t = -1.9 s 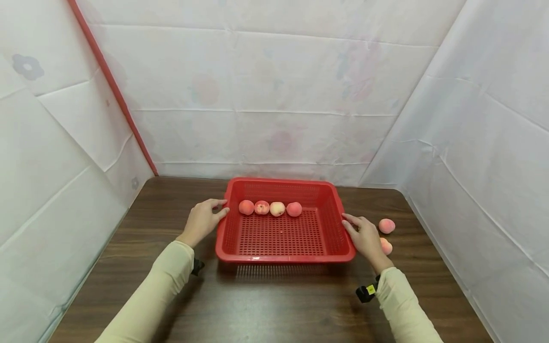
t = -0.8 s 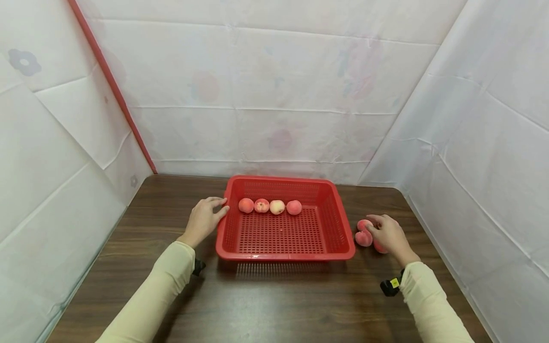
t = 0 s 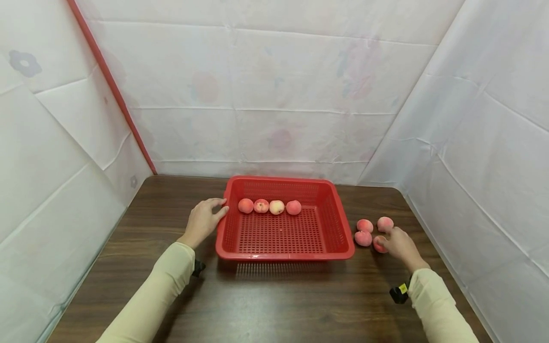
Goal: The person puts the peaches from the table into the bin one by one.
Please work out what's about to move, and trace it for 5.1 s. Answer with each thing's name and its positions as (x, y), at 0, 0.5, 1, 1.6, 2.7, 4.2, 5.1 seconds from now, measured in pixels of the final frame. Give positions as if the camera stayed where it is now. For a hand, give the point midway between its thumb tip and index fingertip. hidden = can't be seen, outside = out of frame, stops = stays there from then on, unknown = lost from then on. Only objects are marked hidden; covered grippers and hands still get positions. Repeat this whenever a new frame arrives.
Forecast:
pink peach: (380, 245) (379, 243) (379, 243) (381, 239) (376, 217) (336, 189) (313, 195)
right hand: (372, 238) (371, 241) (371, 242) (375, 238) (370, 215) (328, 187) (304, 194)

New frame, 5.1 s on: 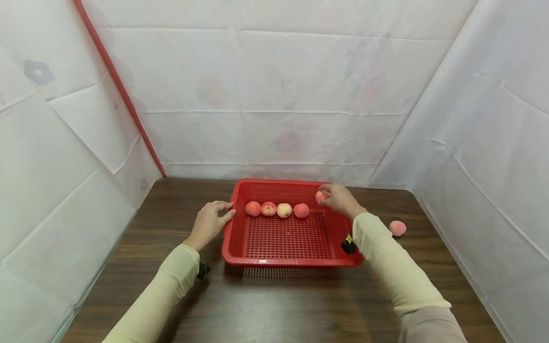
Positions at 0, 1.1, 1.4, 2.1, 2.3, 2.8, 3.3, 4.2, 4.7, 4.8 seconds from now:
pink peach: (322, 197) (317, 211) stops
right hand: (312, 197) (307, 210) (308, 209) (309, 200) (310, 198) (316, 194) (329, 192) (351, 212) (360, 225) (362, 228)

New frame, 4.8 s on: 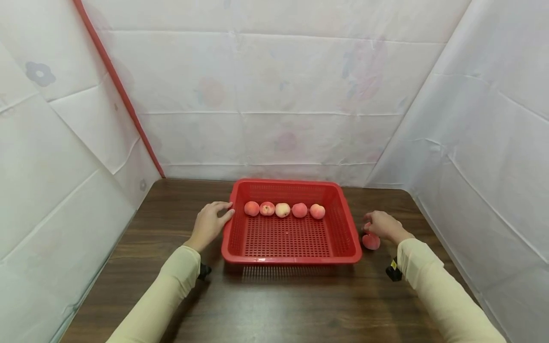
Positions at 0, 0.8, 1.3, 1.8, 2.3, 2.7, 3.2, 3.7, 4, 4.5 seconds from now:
pink peach: (371, 241) (371, 241) (368, 244) (368, 245) (367, 239) (368, 233) (368, 221) (361, 204) (354, 200) (341, 195)
right hand: (358, 226) (358, 239) (357, 242) (358, 245) (358, 240) (359, 232) (358, 220) (352, 203) (344, 199) (331, 194)

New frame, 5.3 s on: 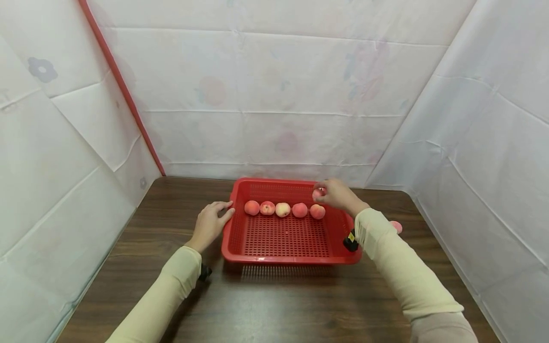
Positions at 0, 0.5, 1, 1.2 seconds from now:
pink peach: (318, 195) (305, 197) (292, 199) (288, 201)
right hand: (308, 196) (294, 196) (281, 200) (277, 201)

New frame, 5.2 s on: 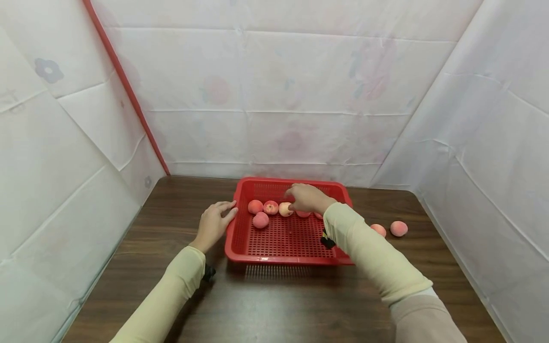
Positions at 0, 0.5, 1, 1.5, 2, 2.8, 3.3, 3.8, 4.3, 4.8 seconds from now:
right hand: (279, 204) (288, 200) (300, 192) (312, 189) (326, 188) (351, 195) (358, 205) (362, 218) (365, 227) (365, 234)

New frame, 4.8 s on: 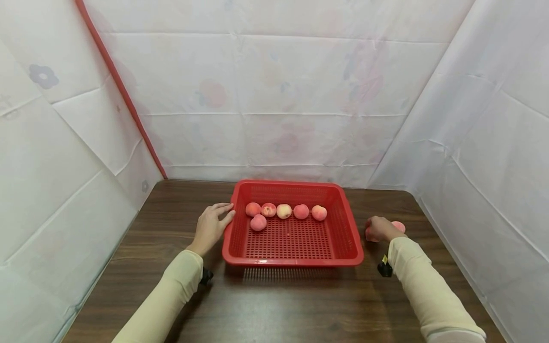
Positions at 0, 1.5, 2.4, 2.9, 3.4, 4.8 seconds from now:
orange-pink peach: (371, 233) (371, 209) (360, 194) (347, 191) (336, 194) (302, 202)
right hand: (362, 234) (362, 209) (350, 195) (338, 191) (326, 194) (292, 203)

